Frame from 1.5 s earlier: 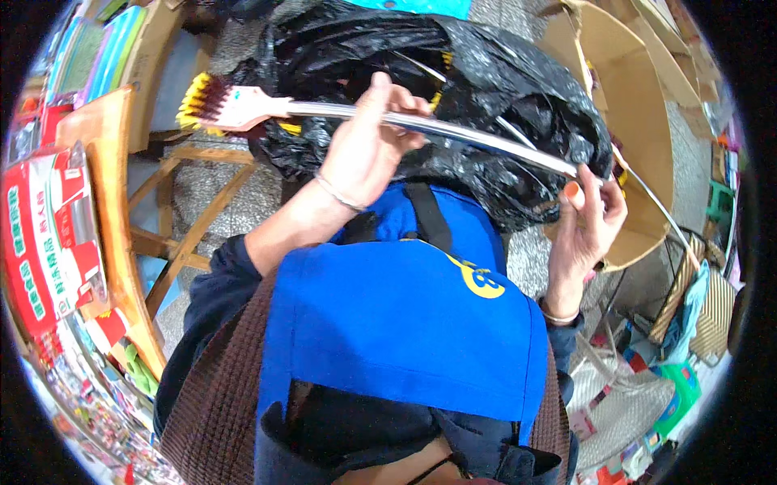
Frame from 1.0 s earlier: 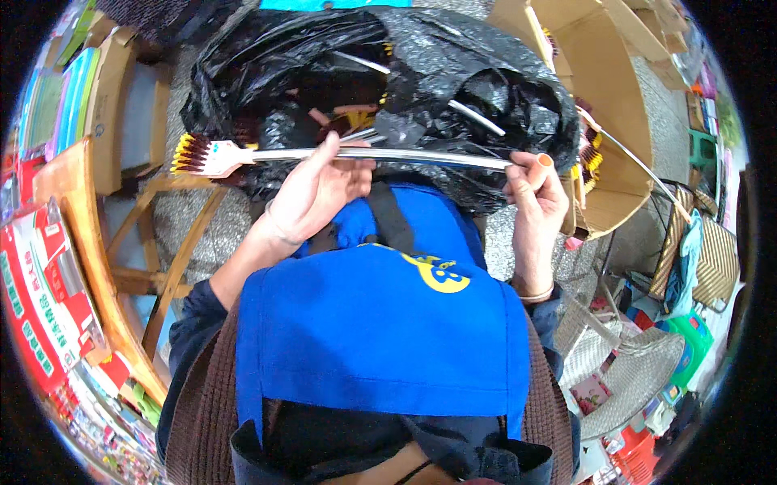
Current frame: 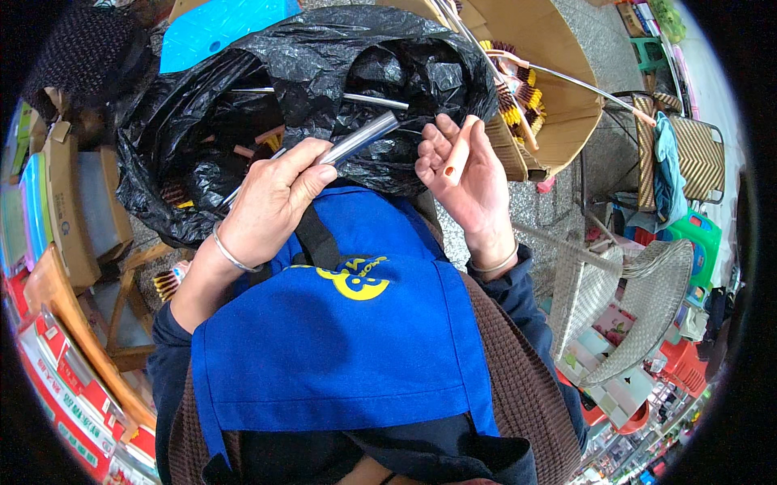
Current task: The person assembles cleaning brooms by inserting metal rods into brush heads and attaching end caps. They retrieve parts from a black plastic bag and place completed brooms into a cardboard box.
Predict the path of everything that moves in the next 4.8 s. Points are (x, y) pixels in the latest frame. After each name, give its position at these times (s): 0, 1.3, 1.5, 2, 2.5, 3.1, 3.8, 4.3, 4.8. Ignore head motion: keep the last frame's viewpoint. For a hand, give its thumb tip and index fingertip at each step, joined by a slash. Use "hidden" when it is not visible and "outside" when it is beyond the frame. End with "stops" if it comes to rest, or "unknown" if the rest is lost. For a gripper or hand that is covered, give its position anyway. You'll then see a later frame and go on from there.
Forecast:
metal-handled broom with yellow and maroon bristles: (273, 188) (269, 239) (270, 241) (272, 249) (274, 258) (264, 238) (272, 253) (261, 246) (282, 240)
pink plastic end cap: (459, 152) (413, 206) (413, 207) (404, 221) (401, 236) (397, 217) (401, 235) (389, 219) (406, 231)
left hand: (332, 171)/(329, 157) (359, 221)/(364, 211) (364, 224)/(364, 217) (364, 238)/(353, 235) (368, 250)/(352, 247) (350, 237)/(342, 236) (367, 255)/(344, 246) (359, 242)/(338, 233) (324, 248)/(307, 244)
right hand: (482, 122)/(443, 117) (401, 229)/(400, 196) (402, 228)/(402, 197) (405, 235)/(401, 210) (398, 255)/(403, 235) (399, 227)/(394, 203) (406, 252)/(403, 223) (387, 232)/(380, 208) (419, 241)/(417, 214)

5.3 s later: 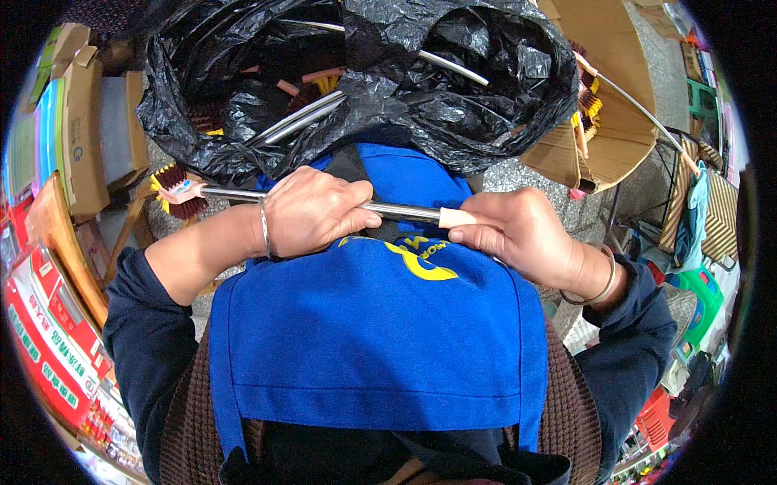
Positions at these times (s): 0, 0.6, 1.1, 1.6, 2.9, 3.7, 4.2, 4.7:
metal-handled broom with yellow and maroon bristles: (328, 204) (281, 151) outside (590, 64) hidden hidden hidden hidden
pink plastic end cap: (464, 219) (459, 155) (518, 159) (594, 142) hidden hidden hidden hidden
large black plastic bag: (357, 80) (357, 80) (357, 80) (357, 80) (356, 56) stops
left hand: (376, 222)/(347, 210) (348, 164)/(313, 154) (371, 108)/(391, 68) (331, 149)/(336, 135) (285, 119)/(283, 113) (295, 93)/(297, 91) (268, 80)/(263, 79) (359, 145)/(360, 118)
right hand: (456, 238)/(463, 225) (475, 100)/(449, 128) (503, 148)/(496, 155) (592, 137)/(590, 140) (558, 70)/(560, 58) (367, 147)/(357, 133) (366, 148)/(357, 133) (359, 120)/(360, 107)

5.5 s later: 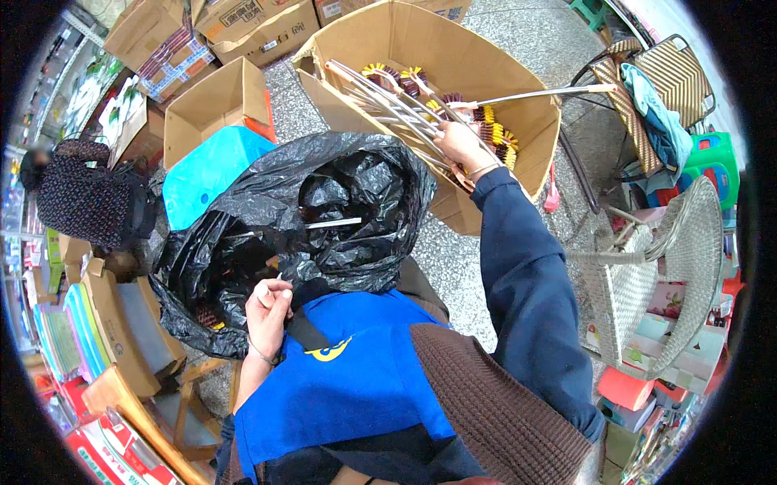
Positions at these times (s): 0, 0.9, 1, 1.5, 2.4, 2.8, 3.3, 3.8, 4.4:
pink plastic end cap: (265, 295) (261, 284) (248, 280) (210, 294) (215, 283) (209, 290) (182, 296) (234, 286) (267, 315)
metal-handled broom with yellow and maroon bristles: (419, 121) (432, 46) (415, 38) (355, 240) (327, 284) (302, 301) (283, 312) (347, 250) (259, 141)
left hand: (285, 292)/(286, 288) (280, 285)/(277, 269) (268, 277)/(268, 262) (207, 288)/(220, 267) (195, 277)/(192, 262) (192, 278)/(194, 269) (172, 280)/(183, 285) (212, 286)/(187, 256) (276, 225)/(282, 237)
right hand: (439, 137)/(440, 134) (427, 88)/(431, 91) (419, 93)/(422, 97) (412, 268)/(415, 256) (345, 301)/(336, 279) (344, 300)/(335, 278) (316, 301)/(308, 287) (345, 264)/(333, 241) (304, 277)/(294, 238)

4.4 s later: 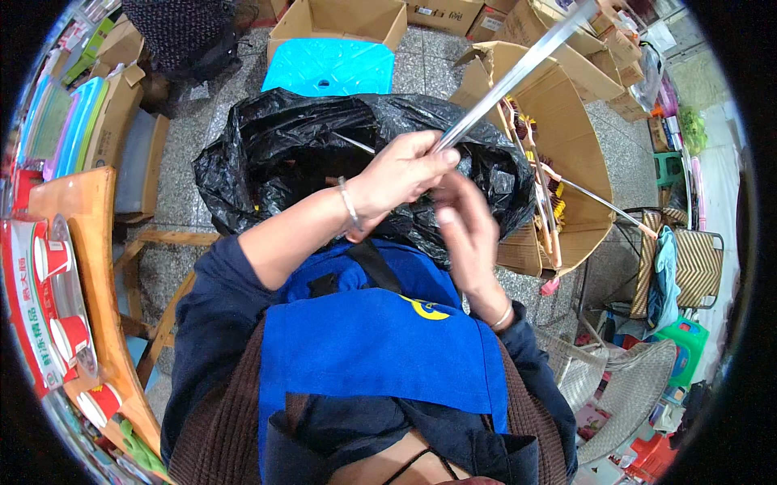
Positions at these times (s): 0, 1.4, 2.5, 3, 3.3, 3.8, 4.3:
pink plastic end cap: (368, 223) (456, 266) (449, 260) (515, 249) (579, 252) (585, 243) hidden
metal-handled broom with yellow and maroon bristles: (498, 95) (340, 169) (345, 175) (491, 113) (578, 165) (573, 176) (564, 167)
left hand: (454, 157)/(440, 168) (222, 41)/(213, 68) (221, 48)/(218, 69) (305, 141)/(314, 135) (310, 172)/(314, 170) (306, 190)/(310, 189) (310, 186)/(314, 184)
right hand: (442, 212)/(448, 177) (447, 275)/(463, 253) (426, 260)/(440, 261) (505, 235)/(507, 235) (573, 238)/(574, 247) (580, 235)/(584, 242) (564, 206)/(578, 194)

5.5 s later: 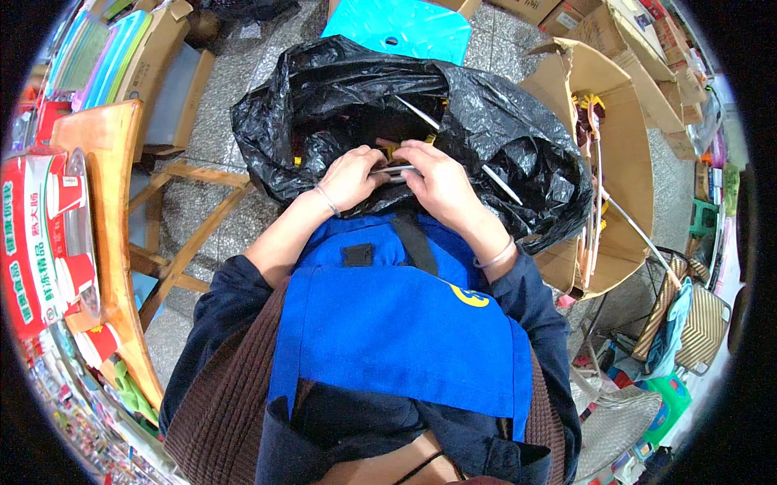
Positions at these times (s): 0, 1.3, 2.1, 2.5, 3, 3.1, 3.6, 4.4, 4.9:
bare silver metal rod: (484, 169) (450, 132) (506, 85) (552, 79) (491, 78) (482, 83) (528, 96) (594, 76) (723, 170)
large black plastic bag: (410, 136) (412, 139) (413, 136) (419, 136) (415, 130) (416, 131) (402, 129) (408, 138) (451, 156)
left hand: (382, 174)/(381, 164) (363, 106)/(363, 90) (408, 141)/(415, 125) (445, 115)/(452, 99) (454, 114)/(456, 104) (451, 117)/(450, 113) (456, 119)/(460, 111) (481, 133)/(494, 116) (438, 123)/(448, 103)
right hand: (413, 169)/(407, 152) (499, 187)/(509, 183) (523, 162)/(521, 167) (521, 154)/(527, 150) (487, 155)/(496, 139) (483, 162)/(488, 148) (514, 162)/(544, 149) (532, 155)/(537, 160) (645, 193)/(640, 166)

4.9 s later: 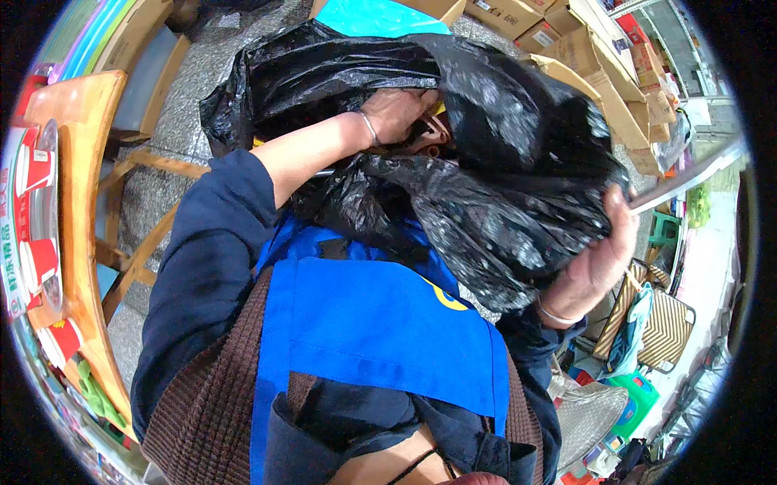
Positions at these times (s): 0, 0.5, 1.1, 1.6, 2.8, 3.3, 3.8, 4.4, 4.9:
bare silver metal rod: (688, 177) (642, 187) (546, 146) (510, 132) (427, 115) (418, 120) (407, 125) (403, 127) (417, 108)
large black plastic bag: (425, 158) (407, 166) (367, 142) (365, 138) (360, 132) stops
yellow and maroon brush head: (412, 152) (412, 152) (412, 152) (412, 152) (412, 152) (388, 140) stops
left hand: (412, 126)/(424, 107) (399, 147)/(415, 125) (360, 65)/(361, 51) (342, 33)/(350, 43) (371, 149)/(355, 137) (403, 137)/(379, 143) (397, 149)/(368, 136) (393, 143)/(373, 141) (384, 150)/(376, 136)
right hand: (612, 196)/(608, 173) (577, 210)/(576, 211) (514, 201)/(515, 194) (490, 175)/(492, 180) (432, 197)/(434, 190) (430, 204)/(431, 194) (428, 207)/(429, 196) (427, 209)/(427, 196) (432, 193)/(435, 179)

